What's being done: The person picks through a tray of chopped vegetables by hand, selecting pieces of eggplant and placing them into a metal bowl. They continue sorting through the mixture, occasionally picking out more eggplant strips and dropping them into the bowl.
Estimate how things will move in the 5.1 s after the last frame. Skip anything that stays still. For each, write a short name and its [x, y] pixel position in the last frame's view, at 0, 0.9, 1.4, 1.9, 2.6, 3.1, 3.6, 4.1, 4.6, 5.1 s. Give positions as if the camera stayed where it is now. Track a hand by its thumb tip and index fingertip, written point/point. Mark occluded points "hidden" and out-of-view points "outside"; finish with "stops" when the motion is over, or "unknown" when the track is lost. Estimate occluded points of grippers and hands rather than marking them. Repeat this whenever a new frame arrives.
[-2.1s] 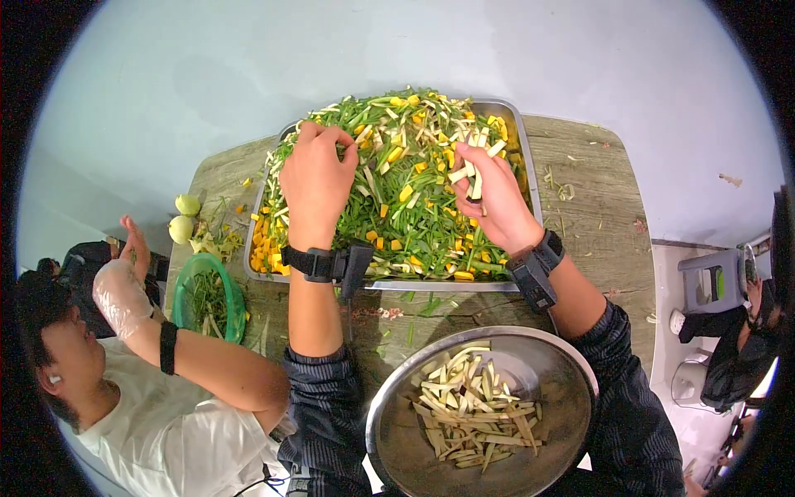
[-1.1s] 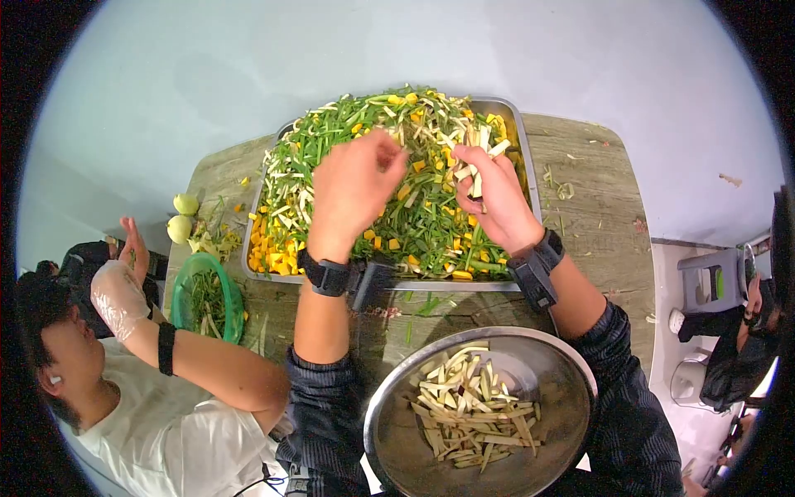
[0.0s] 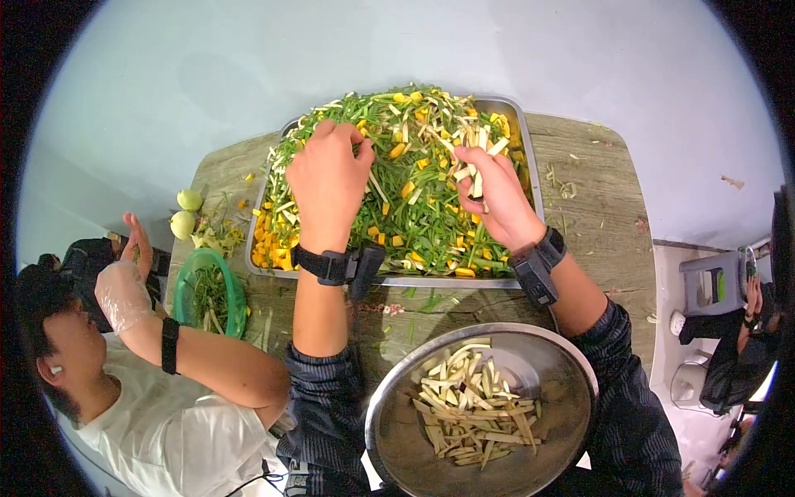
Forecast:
bunch of pale eggplant strips: [478, 162] [479, 162] [477, 144] [470, 167] [500, 396] hidden hidden hidden hidden hidden
pale eggplant strip: hidden [448, 152] [435, 148] [393, 126] hidden hidden hidden hidden hidden hidden
left hand: [362, 144]/[351, 146] [451, 174]/[452, 135] [424, 171]/[419, 126] [390, 147]/[389, 133] [435, 437]/[446, 425] [388, 404]/[369, 356] [394, 384]/[389, 348] [287, 323]/[299, 311] [390, 162]/[409, 158] [447, 183]/[449, 188]
right hand: [462, 147]/[456, 158] [460, 149]/[455, 158] [449, 151]/[447, 153] [448, 170]/[455, 188] [504, 426]/[502, 377] [507, 453]/[488, 429] [515, 408]/[504, 386] [566, 403]/[551, 385] [536, 138]/[522, 151] [482, 156]/[484, 138]

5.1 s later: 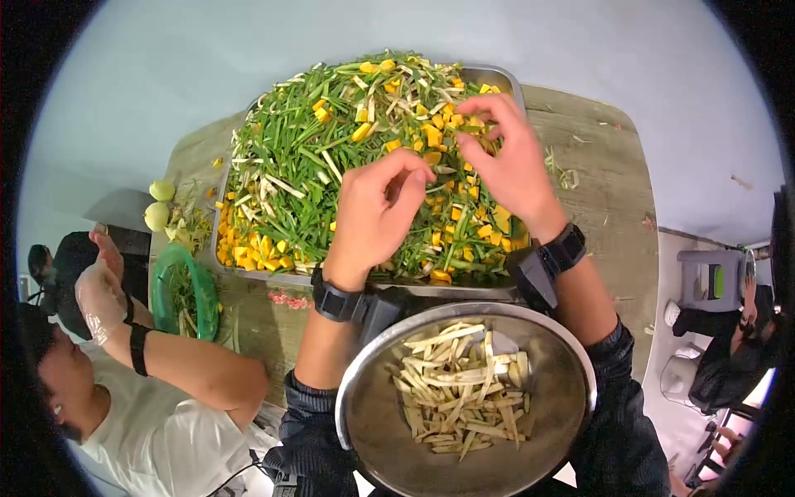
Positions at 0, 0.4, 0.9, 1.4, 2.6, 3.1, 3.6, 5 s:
bunch of thin eggplant strips: hidden hidden hidden hidden hidden [434, 97] [393, 136] [371, 165]
left hand: [419, 172]/[422, 177] [418, 174]/[420, 179] [421, 169]/[413, 179] [417, 170]/[412, 171] [416, 169]/[413, 173] [417, 168]/[412, 175] [392, 148]/[393, 144] [383, 141]/[398, 147]
right hand: [465, 137]/[469, 115] [475, 147]/[476, 100] [478, 116]/[472, 89] [431, 131]/[419, 96] [453, 104]/[447, 86] [447, 108]/[454, 103] [430, 126]/[430, 128] [411, 141]/[419, 127]

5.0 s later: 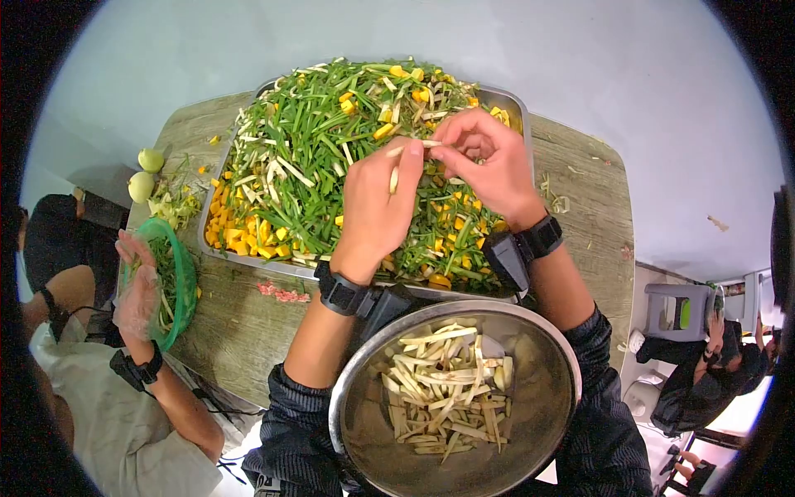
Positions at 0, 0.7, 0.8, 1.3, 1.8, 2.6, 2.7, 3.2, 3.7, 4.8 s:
bunch of thin eggplant strips: [397, 164] [377, 166] [374, 166] [383, 157] [385, 147] [346, 157] [351, 159] [403, 140] [382, 133] [376, 139]
left hand: [416, 143]/[423, 152] [392, 137]/[405, 157] [388, 136]/[403, 154] [396, 141]/[406, 153] [395, 138]/[407, 154] [331, 127]/[357, 143] [330, 125]/[359, 131] [415, 138]/[421, 135] [384, 134]/[407, 150] [393, 130]/[392, 174]
right hand: [436, 149]/[444, 137] [468, 115]/[465, 114] [465, 127]/[466, 129] [443, 147]/[437, 126] [445, 148]/[442, 125] [424, 238]/[403, 230] [427, 216]/[406, 211] [435, 170]/[426, 157] [448, 148]/[448, 127] [464, 138]/[458, 128]

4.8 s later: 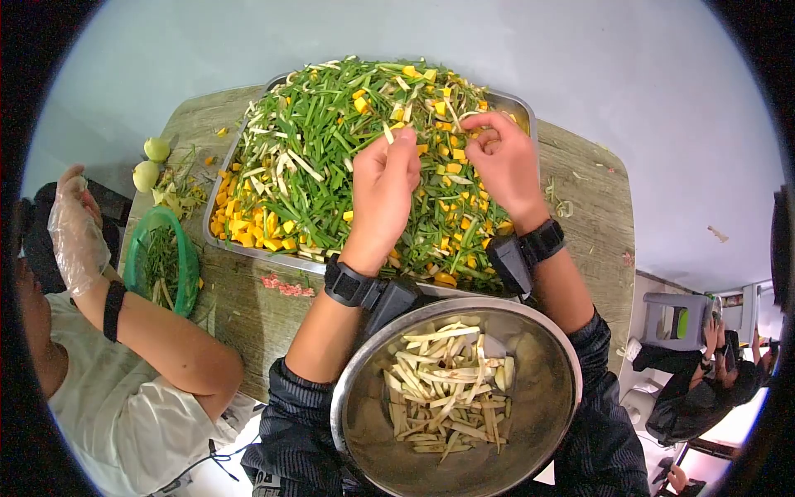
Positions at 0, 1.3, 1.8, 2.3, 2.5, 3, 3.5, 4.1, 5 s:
bunch of thin eggplant strips: [390, 135] [386, 124] [382, 123] [424, 146] [430, 148] [438, 143] [423, 152] [399, 146] [398, 143]
left hand: [407, 128]/[404, 170] [386, 126]/[407, 143] [386, 119]/[417, 133] [435, 151]/[434, 145] [442, 153]/[433, 151] [436, 145]/[429, 155] [458, 154]/[435, 163] [415, 130]/[434, 151] [417, 130]/[432, 149]
right hand: [473, 140]/[468, 130] [461, 138]/[448, 120] [519, 117]/[511, 116] [463, 166]/[455, 164] [464, 165]/[454, 160] [479, 145]/[463, 140] [457, 150]/[456, 108] [492, 125]/[482, 89] [464, 140]/[449, 119]

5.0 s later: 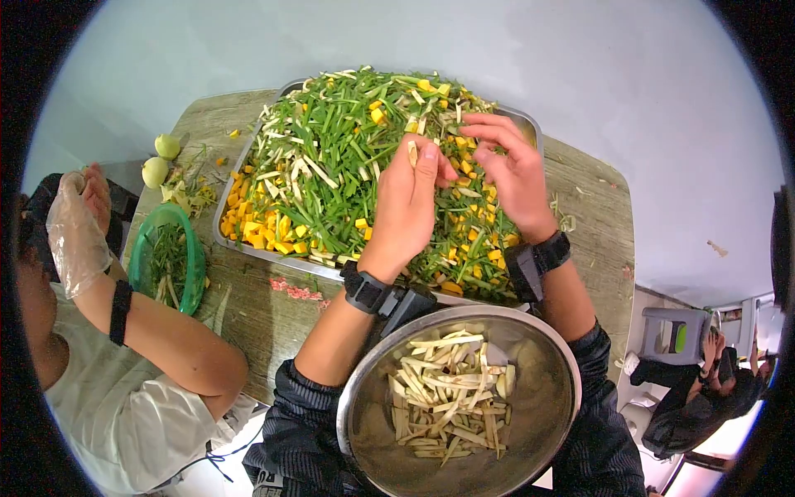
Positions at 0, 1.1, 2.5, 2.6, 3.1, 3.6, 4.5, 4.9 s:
bunch of thin eggplant strips: [414, 155] [406, 149] [405, 152] [404, 151] [394, 151] [394, 153] [402, 156] [407, 154]
left hand: [432, 144]/[445, 163] [418, 137]/[447, 151] [411, 139]/[438, 157] [411, 139]/[438, 158] [422, 137]/[427, 140] [427, 141]/[427, 150] [396, 136]/[416, 143] [403, 137]/[419, 140]
right hand: [476, 155]/[462, 134] [461, 160]/[467, 110] [456, 165]/[460, 121] [459, 159]/[463, 115] [454, 186]/[436, 145] [454, 185]/[439, 156] [450, 172]/[462, 119] [450, 175]/[462, 120]

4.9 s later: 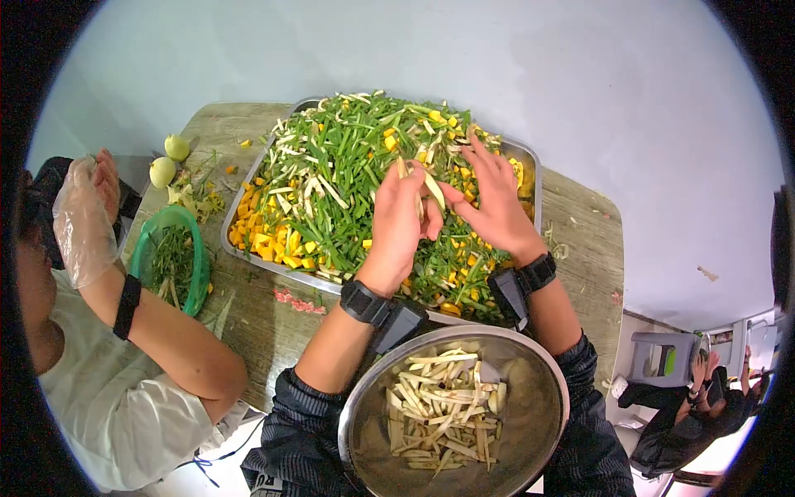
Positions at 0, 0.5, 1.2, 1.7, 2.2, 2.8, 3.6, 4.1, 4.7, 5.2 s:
bunch of thin eggplant strips: [419, 183] [407, 171] [413, 181] [408, 173] [414, 170] [411, 170] [408, 171] [406, 181] [396, 173] [399, 167]
left hand: [417, 167]/[430, 171] [417, 166]/[432, 171] [432, 169]/[423, 208] [422, 163]/[426, 197] [427, 165]/[437, 191] [425, 165]/[430, 191] [423, 166]/[429, 192] [439, 175]/[436, 167] [418, 167]/[424, 171] [417, 162]/[427, 168]
right hand: [454, 203]/[468, 151] [459, 194]/[471, 158] [467, 180]/[479, 154] [470, 179]/[475, 169] [477, 174]/[480, 170] [483, 175]/[483, 168] [484, 176]/[485, 164] [463, 213]/[446, 181] [475, 182]/[477, 174] [469, 189]/[474, 167]

